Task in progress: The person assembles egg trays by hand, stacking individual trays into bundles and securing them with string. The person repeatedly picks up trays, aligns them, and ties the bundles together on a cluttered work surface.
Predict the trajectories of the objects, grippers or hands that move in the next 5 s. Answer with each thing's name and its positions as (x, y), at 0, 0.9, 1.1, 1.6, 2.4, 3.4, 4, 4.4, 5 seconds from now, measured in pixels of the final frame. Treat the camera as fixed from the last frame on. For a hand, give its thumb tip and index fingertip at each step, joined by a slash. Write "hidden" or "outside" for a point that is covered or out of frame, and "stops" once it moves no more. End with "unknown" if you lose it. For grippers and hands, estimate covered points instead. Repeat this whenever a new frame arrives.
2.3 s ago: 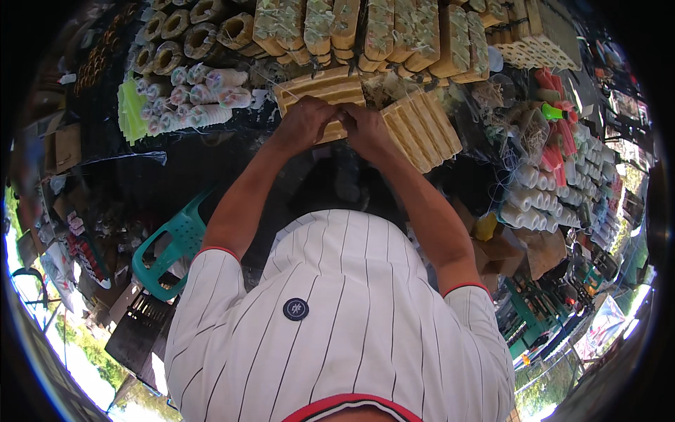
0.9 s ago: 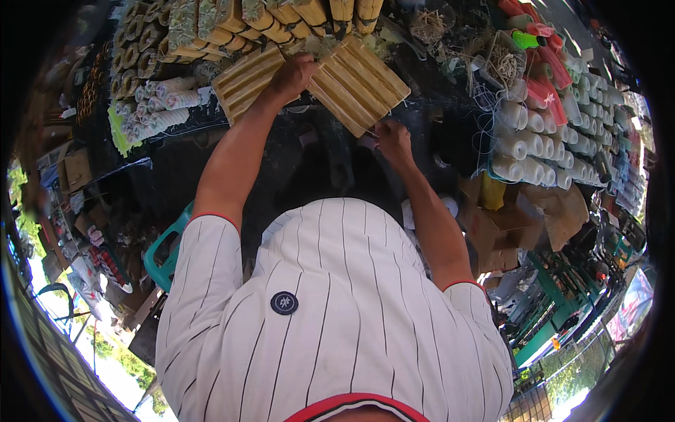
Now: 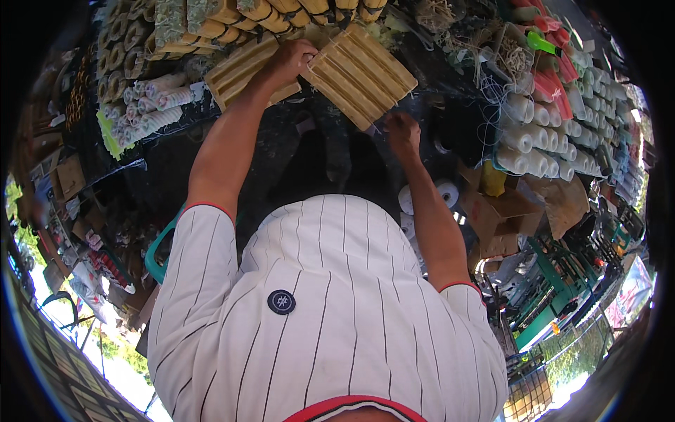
left hand: (310, 56)/(316, 49) (309, 64)/(317, 49) (309, 66)/(317, 49) (312, 62)/(317, 48) (312, 61)/(312, 46) (271, 88)/(259, 76) (244, 107)/(251, 104) (244, 114)/(235, 110) (307, 74)/(320, 56)
right hand: (388, 116)/(390, 118) (379, 125)/(386, 118) (371, 124)/(374, 121) (376, 122)/(379, 122) (377, 125)/(383, 122) (376, 129)/(385, 121) (315, 82)/(314, 67) (325, 79)/(325, 62) (326, 83)/(332, 58)

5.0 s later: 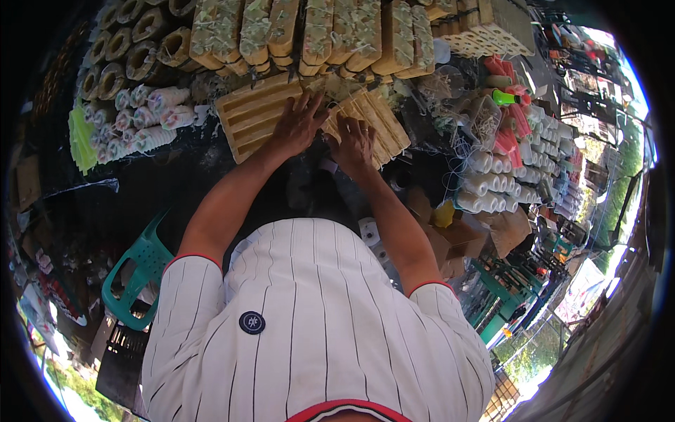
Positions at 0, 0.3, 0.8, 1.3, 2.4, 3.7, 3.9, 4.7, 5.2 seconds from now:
left hand: (313, 123)/(328, 109) (311, 129)/(320, 107) (329, 178)/(323, 167) (331, 175)/(323, 164) (336, 165)/(331, 150) (358, 132)/(353, 103) (359, 130)/(353, 104) (356, 108)/(358, 82) (354, 105)/(358, 86)
right hand: (332, 137)/(342, 114) (439, 83)/(445, 68) (448, 65)/(448, 62) (451, 64)/(442, 54) (362, 109)/(354, 93) (382, 103)/(367, 89) (382, 104)/(367, 93) (383, 98)/(366, 90) (386, 97)/(365, 86)

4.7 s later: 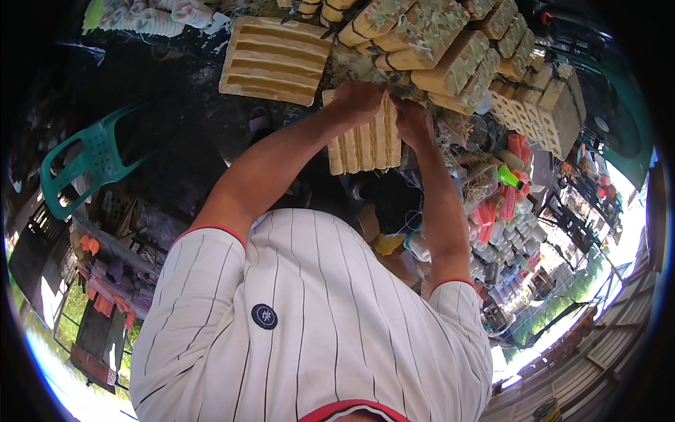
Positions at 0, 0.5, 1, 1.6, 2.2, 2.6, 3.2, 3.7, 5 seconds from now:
left hand: (368, 103)/(386, 81) (369, 99)/(384, 84) (372, 95)/(378, 80) (310, 158)/(310, 141) (303, 161)/(301, 146) (313, 124)/(315, 112) (333, 94)/(341, 91) (320, 89)/(339, 84) (295, 135)/(297, 126)
right hand: (399, 109)/(388, 92) (402, 110)/(391, 88) (462, 122)/(471, 112) (477, 116)/(471, 106) (498, 120)/(485, 104) (377, 120)/(376, 97) (372, 113)/(367, 91) (350, 97)/(347, 92) (358, 105)/(358, 82)

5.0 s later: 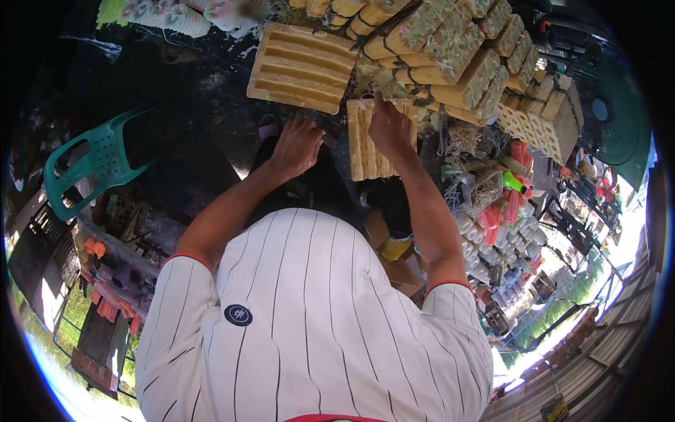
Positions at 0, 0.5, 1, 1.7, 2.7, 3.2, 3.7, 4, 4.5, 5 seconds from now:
left hand: (318, 142)/(320, 134) (320, 153)/(321, 145) (341, 154)/(345, 142) (307, 155)/(297, 152) (332, 102)/(348, 92) (342, 95)/(349, 85) (312, 127)/(319, 114) (294, 136)/(299, 123) (294, 137)/(298, 123) (295, 143)/(300, 128)
right hand: (377, 115)/(378, 93) (362, 111)/(373, 94) (388, 144)/(399, 130) (369, 196)/(379, 188) (348, 180)/(363, 171) (367, 200)/(387, 192) (375, 119)/(399, 104) (377, 117)/(400, 102) (406, 133)/(425, 128) (405, 126)/(425, 108)

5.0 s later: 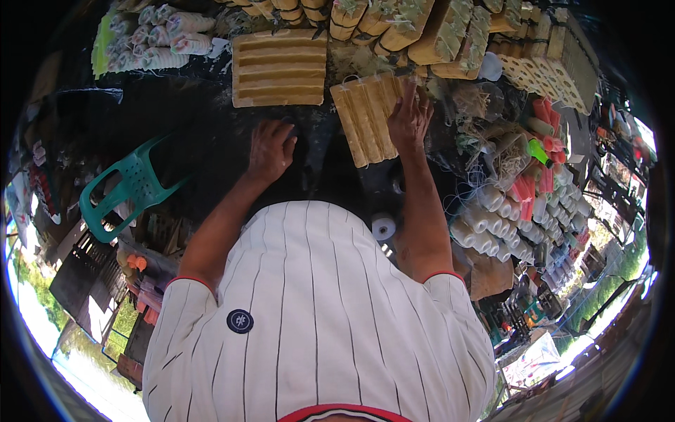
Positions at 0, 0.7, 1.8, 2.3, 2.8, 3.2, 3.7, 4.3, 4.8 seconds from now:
left hand: (292, 140)/(292, 125) (287, 144)/(284, 129) (300, 156)/(297, 144) (293, 157)/(289, 145) (290, 161)/(287, 149) (280, 161)/(275, 148) (277, 162)/(273, 150) (280, 164)/(276, 153) (296, 168)/(291, 159)
right hand: (404, 101)/(416, 77) (422, 113)/(425, 86) (414, 95)/(411, 81) (410, 86)/(410, 78) (409, 81)/(408, 73) (421, 85)/(423, 76) (428, 109)/(426, 85) (505, 84)/(480, 65) (505, 86)/(491, 71)

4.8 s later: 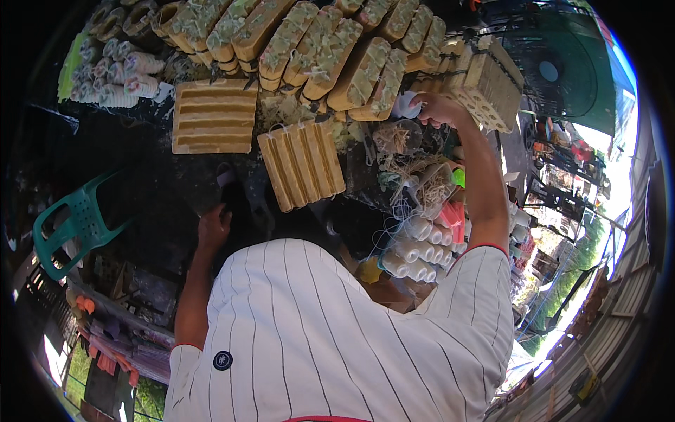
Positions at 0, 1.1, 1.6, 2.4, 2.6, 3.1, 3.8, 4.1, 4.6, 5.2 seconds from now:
yellow grooved tray mold: (214, 116) (214, 116) (214, 116) (214, 116) (213, 117) (185, 141) (110, 209) (113, 214) (104, 212) (98, 212)
left hand: (229, 215)/(224, 206) (229, 211)/(225, 201) (230, 208)/(226, 196) (193, 147)/(199, 145) (194, 141)/(198, 138) (170, 167)/(179, 158) (135, 240)/(127, 202) (124, 262)/(114, 219) (127, 251)/(116, 212) (124, 248)/(110, 208)
right hand: (424, 120)/(411, 107) (332, 141)/(322, 122) (341, 140)/(330, 120) (318, 167)/(319, 157) (287, 180)/(285, 160) (217, 157)/(205, 137) (167, 205)/(157, 168) (161, 187)/(174, 148) (161, 228)/(137, 204) (188, 179)/(182, 145)

